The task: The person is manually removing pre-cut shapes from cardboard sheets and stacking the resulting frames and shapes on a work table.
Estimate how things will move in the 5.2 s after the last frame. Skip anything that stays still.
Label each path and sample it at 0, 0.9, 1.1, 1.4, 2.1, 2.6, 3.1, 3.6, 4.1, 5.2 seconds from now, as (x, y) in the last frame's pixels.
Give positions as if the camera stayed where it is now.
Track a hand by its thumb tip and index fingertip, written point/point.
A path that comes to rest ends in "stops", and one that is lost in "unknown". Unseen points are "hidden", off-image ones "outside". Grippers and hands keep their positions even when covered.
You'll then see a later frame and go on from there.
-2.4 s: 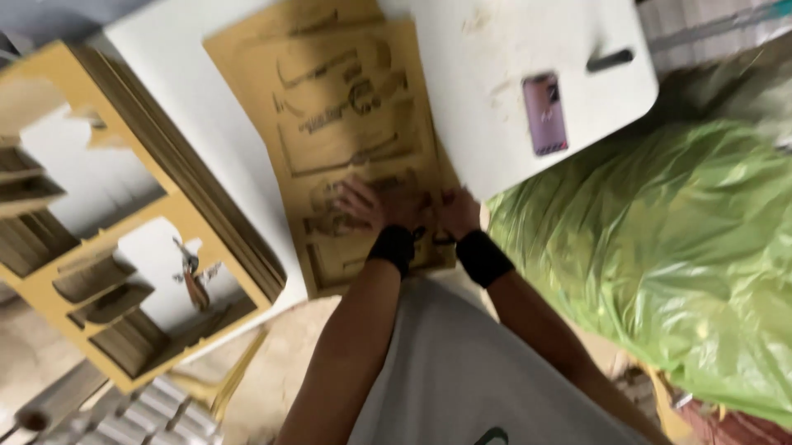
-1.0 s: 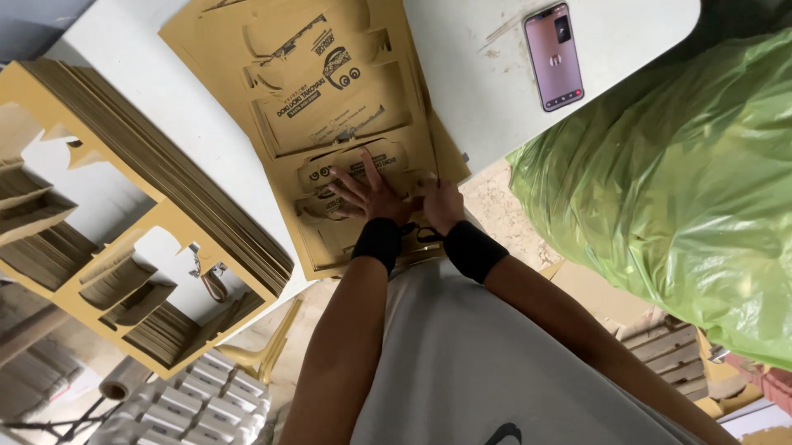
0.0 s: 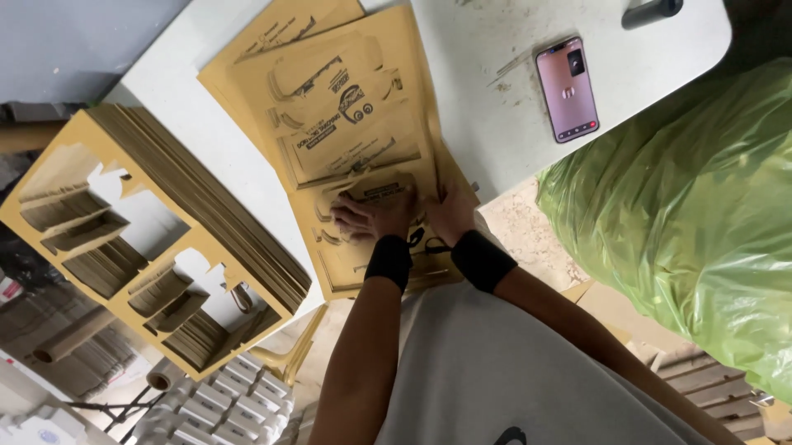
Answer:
bundle of brown cardboard frames: (353, 167) (354, 168) (361, 169) (363, 171) (370, 186) (370, 176) (371, 188) (381, 204) (333, 408) outside
left hand: (415, 182)/(338, 196) (411, 188)/(334, 203) (410, 188)/(333, 203) (412, 189)/(332, 204) (331, 192)/(319, 180) (323, 199)/(308, 179) (321, 209)/(308, 190) (338, 264)/(330, 246) outside outside
right hand: (422, 198)/(431, 203) (428, 178)/(425, 191) (429, 185)/(426, 207) (437, 178)/(431, 203) (444, 200)/(438, 218) (448, 187)/(442, 190) (442, 198)/(438, 199) (458, 182)/(459, 209) (535, 213)/(535, 190) outside

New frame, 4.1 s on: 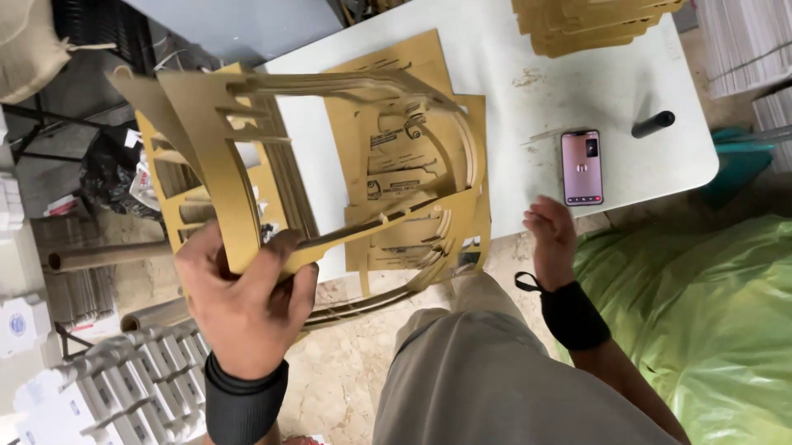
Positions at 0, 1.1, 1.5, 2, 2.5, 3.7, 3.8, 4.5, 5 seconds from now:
bundle of brown cardboard frames: (340, 210) outside (237, 405) (180, 315) (128, 249) (132, 180) (182, 183) (235, 182) (210, 181)
left hand: (303, 258)/(291, 237) outside outside (124, 373)/(83, 364) (82, 284)/(51, 266) (91, 212)/(83, 194) (143, 209)/(137, 195) (195, 208)/(196, 197) (180, 206)/(152, 176)
right hand: (529, 221)/(534, 205) outside/(347, 428) (315, 366)/(302, 348) (268, 256)/(240, 222) (211, 219)/(197, 190) (198, 178)/(186, 149) (237, 182)/(230, 158) (279, 183)/(283, 166) (278, 187)/(277, 173)

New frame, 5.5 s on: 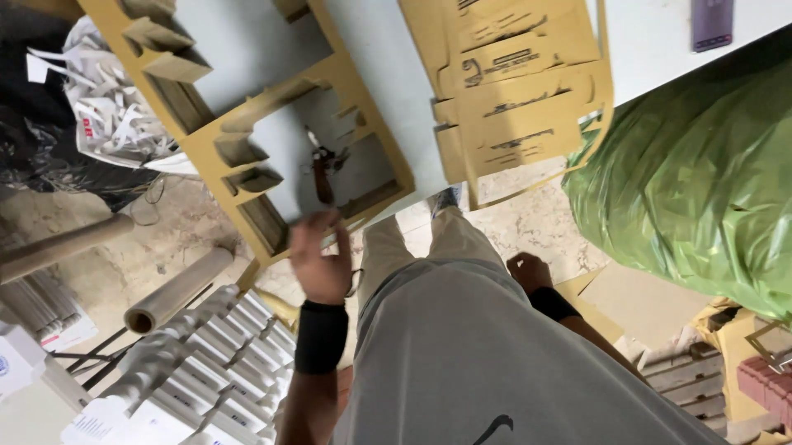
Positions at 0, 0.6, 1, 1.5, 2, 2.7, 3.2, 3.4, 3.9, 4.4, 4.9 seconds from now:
single brown cardboard frame: (532, 80) (532, 80) (532, 71) (554, 62) (700, 135) (754, 82) (351, 222) (280, 193) (243, 89) (277, 95) (279, 92)
left hand: (337, 225)/(337, 214) (479, 113)/(466, 92) (479, 101)/(471, 88) (507, 88)/(501, 74) (749, 128)/(789, 74) (717, 235)/outside (302, 328)/(215, 290) (231, 301)/(113, 254) (175, 175)/(90, 105) (220, 144)/(202, 134) (225, 144)/(208, 133)
right hand: (508, 257)/(513, 259) (610, 230)/(603, 234) (566, 324)/(563, 322) (591, 275)/(581, 275) (564, 306)/(554, 309) outside (474, 141)/(446, 96) (401, 112)/(358, 73) (338, 46)/outside (353, 62)/(337, 43) (323, 85)/(316, 43)

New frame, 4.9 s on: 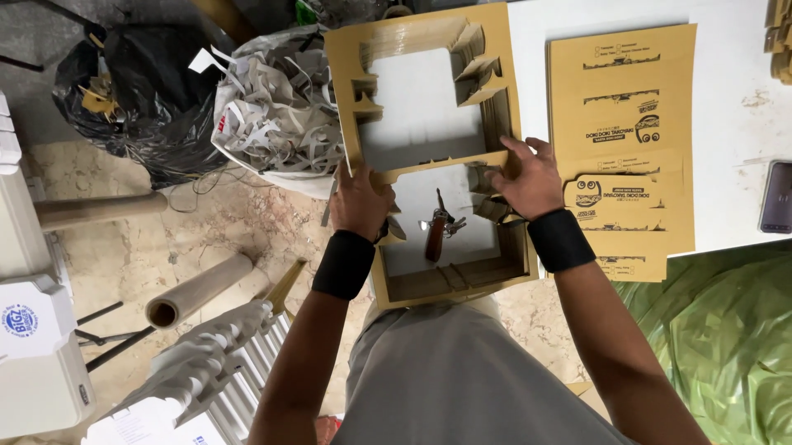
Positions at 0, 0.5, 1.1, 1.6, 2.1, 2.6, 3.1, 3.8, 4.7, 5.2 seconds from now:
bunch of printed cardboard box blanks: (615, 222) (615, 222) (615, 222) (615, 222) (615, 248) (770, 429) outside outside outside outside
left hand: (388, 193)/(372, 177) (384, 195)/(371, 178) (399, 198)/(370, 161) (356, 262)/(355, 258) (501, 320)/(496, 310) (742, 351)/(709, 308) outside outside outside (647, 307)/(634, 324)
right hand: (494, 173)/(502, 140) (496, 171)/(499, 148) (497, 173)/(516, 133) (601, 308)/(592, 311) (611, 280)/(620, 289) outside outside outside outside outside

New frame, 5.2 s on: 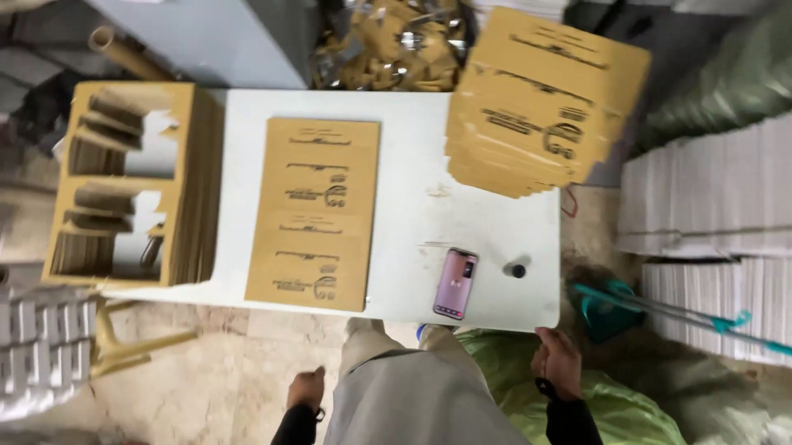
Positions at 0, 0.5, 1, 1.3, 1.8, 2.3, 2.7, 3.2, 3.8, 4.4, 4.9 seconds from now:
left hand: (322, 365)/(319, 384) (251, 347)/(252, 354) (240, 308)/(246, 299) (138, 312)/(149, 312) (110, 275)/(122, 273) (101, 271)/(106, 270) (86, 276)/(89, 276) (85, 278)/(93, 274) (41, 268)/(41, 273) (57, 263)/(62, 256) (58, 263)/(58, 257)
right hand: (542, 339)/(533, 333) (447, 324)/(439, 312) (380, 313)/(400, 303) (315, 288)/(318, 279) (98, 270)/(95, 263) (99, 272)/(104, 263) (79, 272)/(86, 267) (94, 276)/(95, 270) (98, 275)/(107, 271) stops

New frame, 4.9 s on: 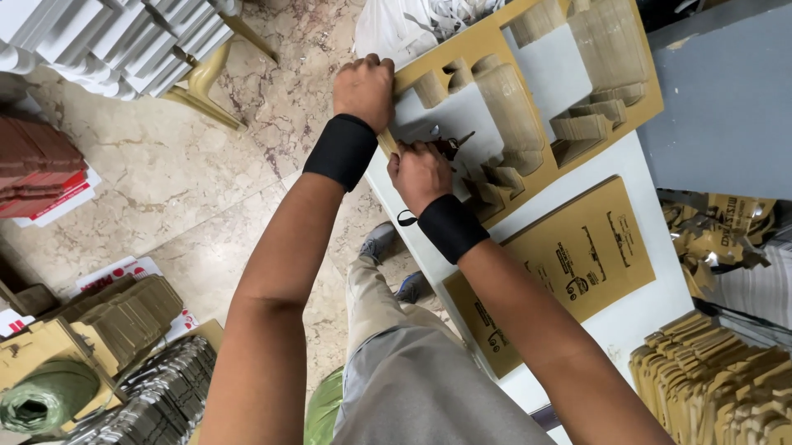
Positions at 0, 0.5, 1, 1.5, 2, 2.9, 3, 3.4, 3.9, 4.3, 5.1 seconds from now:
batch of printed rectangular cardboard sheets: (551, 272) (551, 272) (551, 272) (551, 272) (552, 264) (555, 265) (557, 267) (556, 265) (565, 273) (542, 258) (553, 264)
left hand: (378, 90)/(381, 78) (385, 101)/(377, 81) (415, 108)/(400, 76) (463, 307)/(460, 273) (474, 307)/(464, 277) (484, 292)/(469, 271) (486, 294)/(472, 271) (486, 300)/(474, 275) (484, 290)/(484, 273) (458, 281)/(450, 263) (470, 288)/(456, 267)
right hand: (397, 158)/(402, 156) (505, 275)/(503, 261) (520, 371)/(514, 364) (496, 366)/(504, 368) (491, 370)/(505, 368) (497, 367)/(500, 365) (498, 368)/(500, 364) (497, 368)/(500, 364) (516, 383)/(519, 374) (509, 360)/(507, 352) (515, 362)/(511, 358)

